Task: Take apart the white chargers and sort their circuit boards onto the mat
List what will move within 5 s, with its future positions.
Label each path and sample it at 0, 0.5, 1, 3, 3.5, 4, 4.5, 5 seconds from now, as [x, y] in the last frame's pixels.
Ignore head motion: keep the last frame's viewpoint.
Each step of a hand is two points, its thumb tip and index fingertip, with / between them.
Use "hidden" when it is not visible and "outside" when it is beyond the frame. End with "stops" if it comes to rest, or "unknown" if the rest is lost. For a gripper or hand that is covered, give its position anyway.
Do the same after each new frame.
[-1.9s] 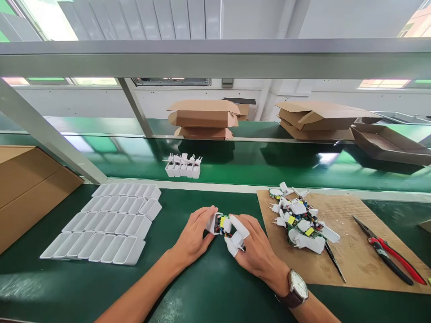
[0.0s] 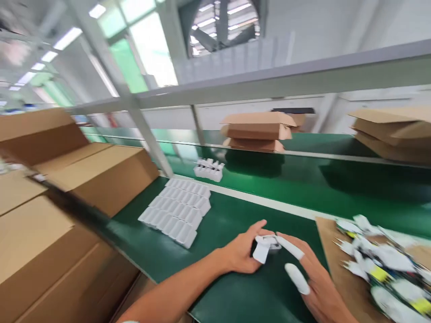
white charger case: [265, 244] [252, 233] [265, 240] [266, 241] [271, 246] [273, 248] [265, 233] [299, 223]
left hand: [264, 259]/[267, 222] [260, 241]/[253, 212] [262, 244]/[251, 210] [273, 262]/[260, 216] [268, 255]/[265, 227] [268, 254]/[266, 228] [258, 239]/[254, 216] [297, 232]/[294, 213]
right hand: [283, 260]/[275, 236] [272, 248]/[258, 235] [274, 249]/[263, 239] unknown

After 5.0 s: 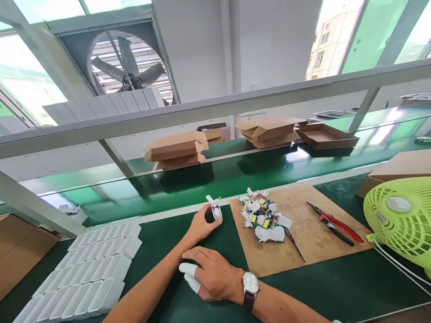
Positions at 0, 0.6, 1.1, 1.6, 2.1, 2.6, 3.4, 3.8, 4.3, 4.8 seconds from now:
white charger case: [113, 294] [119, 291] [124, 288] [193, 238] [195, 244] [186, 236] [187, 239] [187, 240] stops
circuit board with plug cap: hidden hidden hidden hidden [261, 229] [199, 239] [196, 237] [198, 239] [188, 240] [191, 240]
left hand: [218, 221]/[214, 207] [168, 238]/[168, 225] [123, 296]/[123, 302] [193, 247]/[193, 245] [194, 253]/[195, 245] [185, 246]/[185, 238] [186, 249]/[183, 226] [188, 249]/[182, 226] [185, 246]/[183, 226] [186, 248]/[186, 228]
right hand: [190, 277]/[179, 269] [198, 272]/[179, 271] [191, 274]/[179, 272] [254, 224]/[243, 208] [266, 227]/[255, 212] [212, 239]/[206, 229] [208, 241]/[199, 224] [208, 246]/[197, 231] [203, 248]/[187, 231] [205, 248]/[188, 235]

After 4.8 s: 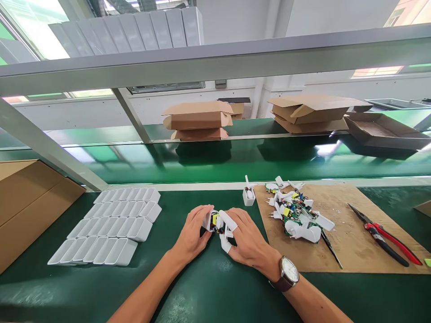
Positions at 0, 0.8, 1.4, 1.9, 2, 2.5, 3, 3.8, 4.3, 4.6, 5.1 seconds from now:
left hand: [208, 225]/[211, 207] [208, 224]/[212, 207] [210, 227]/[212, 208] [211, 227]/[213, 208] [211, 226]/[213, 208] [209, 226]/[212, 208] [210, 226]/[211, 207] [211, 228]/[214, 210] [212, 228]/[213, 209] [212, 229]/[212, 209] [214, 232]/[213, 208]
right hand: [230, 232]/[217, 216] [231, 231]/[218, 215] [229, 229]/[220, 208] [229, 230]/[219, 213] [228, 231]/[219, 214] [229, 230]/[218, 213] [229, 229]/[219, 210] [227, 231]/[216, 217] [226, 231]/[217, 218] [228, 230]/[217, 213] [222, 235]/[218, 213]

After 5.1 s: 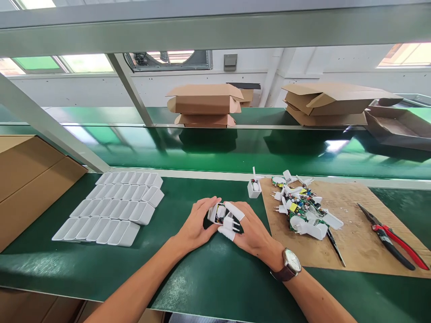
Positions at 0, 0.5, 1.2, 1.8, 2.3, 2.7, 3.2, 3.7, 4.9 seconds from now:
white charger case: [215, 214] [215, 209] [223, 213] [221, 212] [219, 210] [221, 208] [233, 212] [235, 211] [247, 188]
left hand: [217, 221]/[217, 198] [214, 211]/[214, 194] [211, 214]/[204, 189] [213, 214]/[217, 201] [212, 206]/[214, 207] [215, 214]/[211, 201] [233, 222]/[231, 200] [237, 220]/[236, 197] [231, 191]/[226, 169]
right hand: [225, 226]/[223, 203] [225, 223]/[213, 213] [231, 220]/[220, 215] [229, 220]/[219, 213] [226, 219]/[222, 211] [227, 217]/[221, 212] [236, 208]/[226, 204] [236, 205]/[226, 204] [243, 210]/[245, 192]

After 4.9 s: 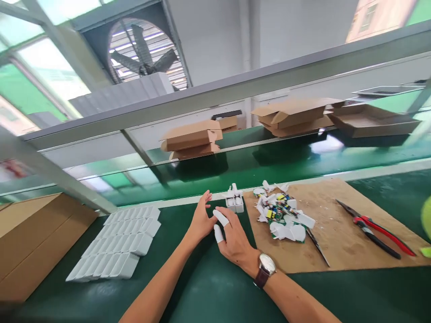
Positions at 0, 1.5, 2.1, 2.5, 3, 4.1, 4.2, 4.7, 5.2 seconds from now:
white charger case: [152, 228] [211, 222] [207, 220] [205, 219] [204, 217] [203, 224] stops
circuit board with plug cap: hidden hidden [221, 241] [221, 238] [220, 234] [208, 221] stops
left hand: [217, 211]/[209, 192] [216, 229]/[215, 218] [212, 225]/[211, 216] [210, 223]/[207, 214] [211, 221]/[202, 206] [208, 230]/[201, 209] [206, 229]/[201, 209] [207, 229]/[204, 210] [208, 230]/[205, 212]
right hand: [221, 226]/[214, 209] [301, 212]/[289, 204] [230, 247]/[222, 239] [228, 247]/[220, 234] [230, 238]/[218, 227] [221, 229]/[209, 213] [221, 231]/[208, 214] stops

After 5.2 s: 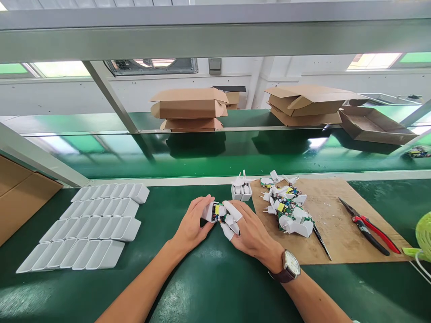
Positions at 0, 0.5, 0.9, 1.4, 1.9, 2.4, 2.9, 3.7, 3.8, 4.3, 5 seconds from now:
white charger case: [209, 212] [210, 212] [210, 213] [213, 215] [215, 216] [216, 217] [213, 216] [219, 216] [220, 216] [220, 218] [216, 191]
left hand: [211, 216]/[212, 198] [213, 217]/[213, 197] [213, 218]/[214, 199] [212, 217]/[211, 195] [215, 224]/[202, 190] [213, 220]/[203, 193] [210, 218]/[205, 211] [221, 229]/[211, 204] [220, 228]/[213, 206] [220, 227]/[216, 205] [223, 198]/[216, 179]
right hand: [230, 222]/[225, 201] [231, 223]/[221, 204] [229, 224]/[218, 207] [223, 222]/[215, 211] [223, 222]/[212, 218] [222, 223]/[214, 217] [221, 223]/[211, 217] [226, 212]/[219, 210] [225, 213]/[217, 212] [223, 213]/[215, 214] [243, 201]/[248, 182]

